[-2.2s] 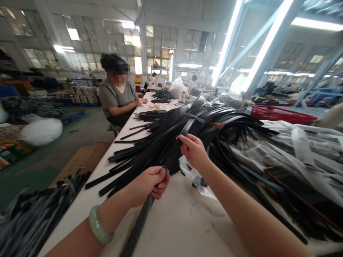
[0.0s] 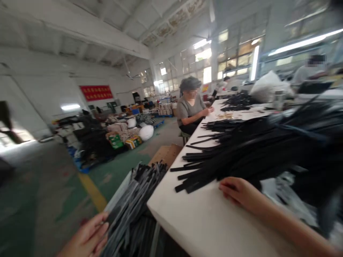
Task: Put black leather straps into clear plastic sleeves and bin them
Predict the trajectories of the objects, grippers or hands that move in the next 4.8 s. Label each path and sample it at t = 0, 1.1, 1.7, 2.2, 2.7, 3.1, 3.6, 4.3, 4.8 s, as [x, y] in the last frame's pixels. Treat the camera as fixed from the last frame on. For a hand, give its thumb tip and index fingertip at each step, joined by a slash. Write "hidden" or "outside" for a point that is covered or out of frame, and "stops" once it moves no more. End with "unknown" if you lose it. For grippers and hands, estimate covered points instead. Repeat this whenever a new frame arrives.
clear plastic sleeve: hidden hidden hidden [198, 186] [219, 165] [197, 185] [219, 217] [216, 210] [203, 208]
left hand: [110, 222]/[109, 219] [260, 188]/[268, 182] unknown
right hand: [218, 188]/[221, 194] [269, 158]/[255, 149] [250, 166]/[243, 152] [218, 177]/[213, 160] [260, 154]/[256, 157] [222, 215]/[212, 213] [218, 170]/[225, 179] [218, 171]/[223, 177] [244, 169]/[239, 164]

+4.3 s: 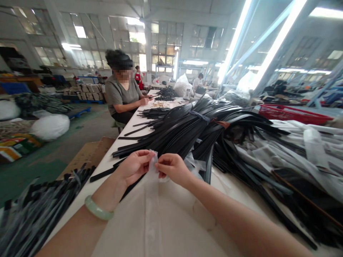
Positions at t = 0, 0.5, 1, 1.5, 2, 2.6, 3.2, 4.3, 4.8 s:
black leather strap: hidden hidden hidden [175, 148] [179, 148] [180, 152] [187, 146] [172, 157] [159, 179]
clear plastic sleeve: [152, 214] [138, 221] [133, 224] [136, 218] [126, 218] [121, 234] [139, 239] [142, 232] [139, 231]
left hand: [156, 155]/[155, 155] [155, 157]/[150, 160] [154, 159]/[152, 160] [156, 157]/[154, 156] [155, 157]/[155, 163] [158, 170]/[160, 165] [178, 175]/[173, 181] [173, 167]/[171, 175] [170, 163]/[174, 175]
right hand: [153, 166]/[157, 170] [173, 154]/[169, 150] [175, 149]/[173, 152] [169, 150]/[171, 153] [173, 151]/[174, 152] [177, 153]/[178, 155] [189, 130]/[190, 140] [177, 141]/[181, 149] [182, 138]/[177, 142]

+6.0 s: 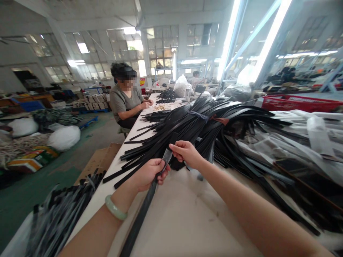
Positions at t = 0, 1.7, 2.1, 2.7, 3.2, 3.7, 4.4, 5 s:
clear plastic sleeve: hidden hidden hidden hidden [133, 189] [145, 180] [153, 175] [162, 175]
left hand: [168, 162]/[168, 170] [91, 189]/[88, 171] [211, 192]/[213, 197] unknown
right hand: [170, 147]/[176, 156] [178, 146]/[180, 147] [181, 141]/[181, 144] [169, 162]/[166, 156] [170, 159]/[168, 155] [171, 152]/[170, 153] [173, 148]/[171, 149] [178, 152]/[176, 155]

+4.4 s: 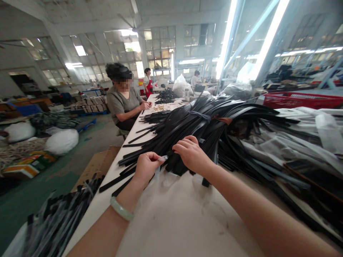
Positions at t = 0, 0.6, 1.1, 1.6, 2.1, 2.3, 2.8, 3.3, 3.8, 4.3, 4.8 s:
black leather strap: [181, 146] [187, 149] [188, 141] [187, 138] [188, 139] [175, 149] [176, 153] [177, 150] [191, 150] [176, 160] [171, 161]
clear plastic sleeve: [154, 182] [163, 182] [159, 186] [161, 199] [156, 210] [148, 193] [150, 185] [92, 164] [107, 167] [106, 170] [109, 177]
left hand: [167, 160]/[162, 162] [174, 165]/[172, 171] [175, 166]/[172, 172] [180, 173]/[177, 179] [180, 173]/[177, 176] [173, 162]/[170, 163] [170, 165]/[163, 169] [142, 159]/[136, 157] [146, 151]/[143, 155] [147, 156]/[145, 163] [160, 168]/[158, 160]
right hand: [174, 151]/[173, 153] [180, 156]/[178, 159] [184, 138]/[186, 141] [180, 141]/[189, 146] [183, 137]/[181, 143] [168, 153]/[169, 158] [175, 144]/[167, 153] [191, 134]/[185, 138] [178, 148]/[174, 143] [169, 154]/[171, 164] [170, 152]/[173, 162]

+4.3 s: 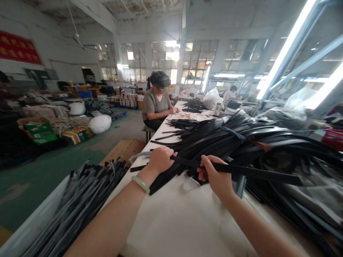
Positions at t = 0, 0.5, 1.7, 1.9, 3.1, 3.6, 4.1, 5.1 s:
black leather strap: [204, 165] [198, 165] [185, 162] [173, 155] [105, 132] hidden hidden hidden
clear plastic sleeve: [142, 154] [143, 161] [148, 160] [145, 157] [105, 132] hidden hidden hidden
left hand: [176, 154]/[171, 159] [185, 168]/[185, 160] [180, 156]/[175, 162] [172, 154]/[169, 158] [114, 134]/[110, 146] unknown
right hand: [201, 157]/[200, 167] [201, 157]/[201, 166] [199, 158]/[194, 161] [209, 152]/[202, 155] [210, 159]/[208, 153] [207, 161]/[206, 159] [214, 153]/[210, 153] [194, 172]/[190, 155]

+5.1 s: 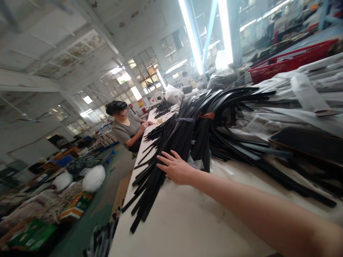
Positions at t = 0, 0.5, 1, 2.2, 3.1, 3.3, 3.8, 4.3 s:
clear plastic sleeve: hidden [156, 178] [138, 190] [134, 171] [141, 182] [153, 205] [151, 202] [147, 204]
right hand: [166, 179]/[156, 167] [158, 172]/[158, 152] [168, 159]/[168, 159] [172, 150]/[170, 148] [170, 165]/[166, 162] [167, 173]/[159, 166] [163, 171]/[164, 160] [172, 161]/[167, 158]

